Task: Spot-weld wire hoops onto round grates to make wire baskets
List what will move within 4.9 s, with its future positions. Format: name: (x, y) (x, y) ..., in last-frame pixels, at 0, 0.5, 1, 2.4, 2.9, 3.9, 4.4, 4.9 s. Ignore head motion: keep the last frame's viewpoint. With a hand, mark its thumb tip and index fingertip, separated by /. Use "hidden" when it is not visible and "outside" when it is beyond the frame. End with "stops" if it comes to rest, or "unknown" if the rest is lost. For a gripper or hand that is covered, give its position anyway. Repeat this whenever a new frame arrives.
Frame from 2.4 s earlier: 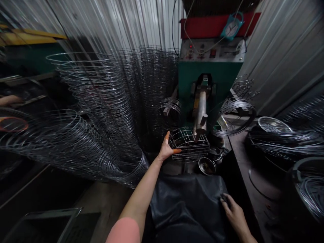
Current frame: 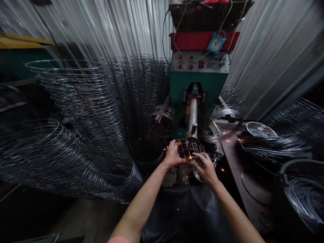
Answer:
round wire basket: (188, 158) (186, 149) hidden (188, 168) (186, 166) (183, 152) (182, 151) (180, 152)
small metal rod tool: (195, 159) (220, 196) (211, 205) (190, 171) (189, 165) (213, 196) (222, 199) (215, 205)
left hand: (187, 161)/(182, 143) (186, 152)/(179, 137) unknown
right hand: (194, 161)/(193, 156) (217, 187)/(216, 187) (212, 207)/(209, 203) (191, 174)/(185, 172) (191, 168)/(186, 166) (211, 189)/(209, 187) (223, 195)/(221, 192) (214, 206)/(212, 204)

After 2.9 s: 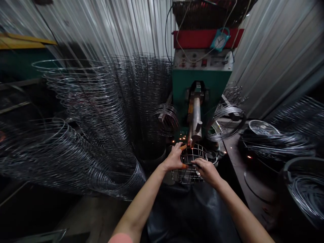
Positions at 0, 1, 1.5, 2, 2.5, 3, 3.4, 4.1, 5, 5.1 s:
round wire basket: (190, 164) (187, 151) (186, 150) (184, 150) (193, 169) (192, 166) (190, 162) (190, 157) (185, 149) (184, 150)
small metal rod tool: (193, 163) (217, 194) (226, 196) (219, 203) (199, 171) (194, 172) (192, 163) (196, 157) (216, 201) (215, 201)
left hand: (188, 169)/(188, 146) (187, 153)/(182, 136) (182, 164)/(170, 139) (179, 160)/(165, 143) (190, 183)/(189, 156) (190, 177)/(187, 152) (187, 168)/(186, 147) (188, 159)/(185, 141) (175, 160)/(167, 139) (175, 160)/(167, 141)
right hand: (195, 166)/(190, 164) (214, 187)/(213, 185) (227, 193)/(224, 190) (218, 204)/(216, 202) (196, 174)/(193, 173) (194, 174)/(191, 172) (192, 165)/(189, 164) (195, 158)/(196, 152) (218, 201)/(216, 199) (215, 203)/(212, 199)

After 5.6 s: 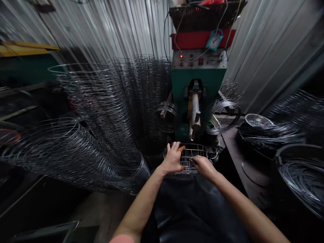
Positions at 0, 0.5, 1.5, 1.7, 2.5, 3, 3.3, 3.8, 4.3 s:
round wire basket: (192, 159) (195, 155) (191, 147) (190, 144) (187, 147) (185, 149) (193, 157) (196, 156) (194, 154)
small metal rod tool: (192, 160) (196, 159) (202, 152) (212, 172) (213, 177) (194, 151) (193, 156) (194, 160) (195, 153)
left hand: (183, 168)/(184, 147) (188, 164)/(188, 143) (189, 151)/(185, 134) (188, 148)/(183, 132) unknown
right hand: (193, 164)/(189, 163) (196, 160)/(193, 160) (200, 152)/(199, 148) (212, 171)/(210, 170) (212, 182)/(211, 178) (194, 156)/(192, 152) (192, 158)/(190, 157) (195, 161)/(192, 160) (195, 154)/(193, 155)

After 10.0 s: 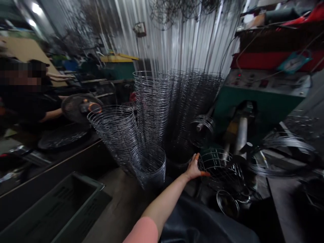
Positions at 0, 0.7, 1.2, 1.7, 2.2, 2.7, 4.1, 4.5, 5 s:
round wire basket: (221, 169) (218, 169) (219, 169) (220, 192) (224, 192) (225, 190) (221, 173) (224, 188) (224, 191)
left hand: (210, 177)/(199, 153) (210, 176)/(200, 156) (211, 174)/(202, 157) (211, 198)/(216, 171) (216, 196)/(219, 170) (218, 192)/(221, 167) (223, 172)/(219, 154) (222, 190)/(221, 165) (223, 193)/(222, 167)

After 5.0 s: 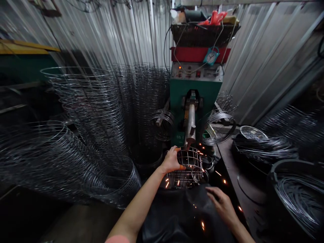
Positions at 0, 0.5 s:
left hand: (185, 170)/(181, 149) (184, 146)/(180, 148)
right hand: (208, 193)/(205, 190) (191, 146)/(190, 149)

